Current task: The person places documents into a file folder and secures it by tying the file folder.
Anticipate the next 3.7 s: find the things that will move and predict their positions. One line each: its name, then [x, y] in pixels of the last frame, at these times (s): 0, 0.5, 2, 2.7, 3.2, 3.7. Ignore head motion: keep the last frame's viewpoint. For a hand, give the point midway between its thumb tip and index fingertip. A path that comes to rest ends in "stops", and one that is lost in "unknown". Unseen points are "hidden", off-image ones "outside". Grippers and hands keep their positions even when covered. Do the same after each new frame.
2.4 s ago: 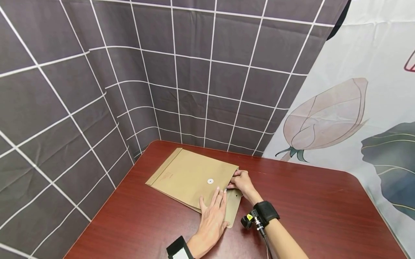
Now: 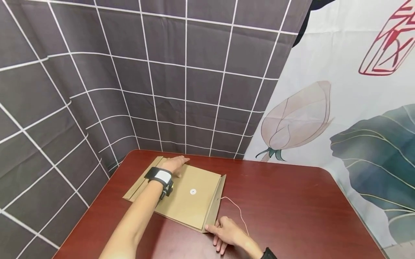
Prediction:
brown string-tie file envelope: [176, 193] [177, 193] [215, 149] [229, 155] [232, 162] [242, 162]
left hand: [185, 168] [187, 173] [201, 133] [219, 124] [222, 131] [224, 131]
right hand: [211, 235] [209, 232] [272, 143] [278, 120] [277, 129] [274, 131]

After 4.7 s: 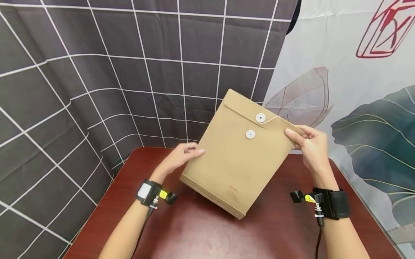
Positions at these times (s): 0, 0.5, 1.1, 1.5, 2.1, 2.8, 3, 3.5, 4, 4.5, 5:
brown string-tie file envelope: [238, 152] [244, 143] [236, 136] [225, 139] [216, 177] [211, 192] stops
left hand: [203, 154] [202, 170] [198, 159] [182, 151] [178, 169] [175, 183] [179, 179] [237, 219] [245, 224] [242, 224] [237, 224]
right hand: [291, 129] [304, 129] [296, 138] [279, 158] [259, 205] [254, 213] [250, 199] [249, 200] [246, 197] [243, 197] [230, 198]

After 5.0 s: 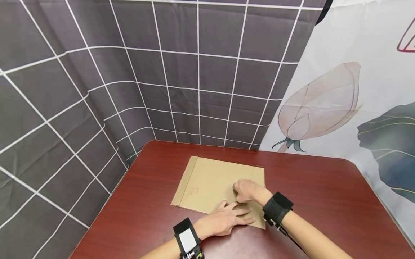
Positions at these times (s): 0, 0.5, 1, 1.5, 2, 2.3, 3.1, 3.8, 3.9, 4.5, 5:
right hand: [242, 198] [241, 193] [240, 189] [243, 186] [248, 186] [249, 188] [247, 198] [241, 189] [242, 188] [246, 186] [250, 191]

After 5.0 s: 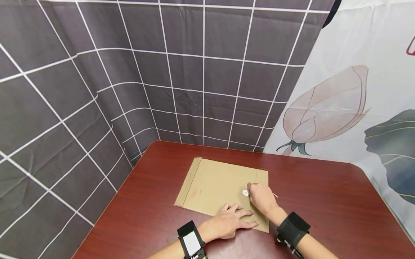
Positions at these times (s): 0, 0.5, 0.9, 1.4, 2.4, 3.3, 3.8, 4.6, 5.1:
right hand: [254, 193] [247, 203] [243, 196] [246, 190] [255, 195] [248, 199] [243, 198] [243, 192] [244, 188]

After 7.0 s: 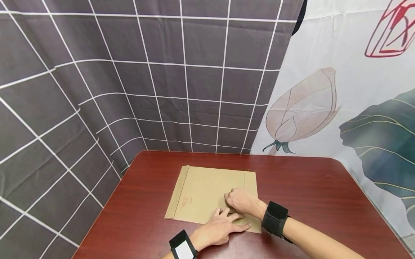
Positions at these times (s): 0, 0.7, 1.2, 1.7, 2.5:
right hand: [233, 206] [236, 191] [244, 192] unknown

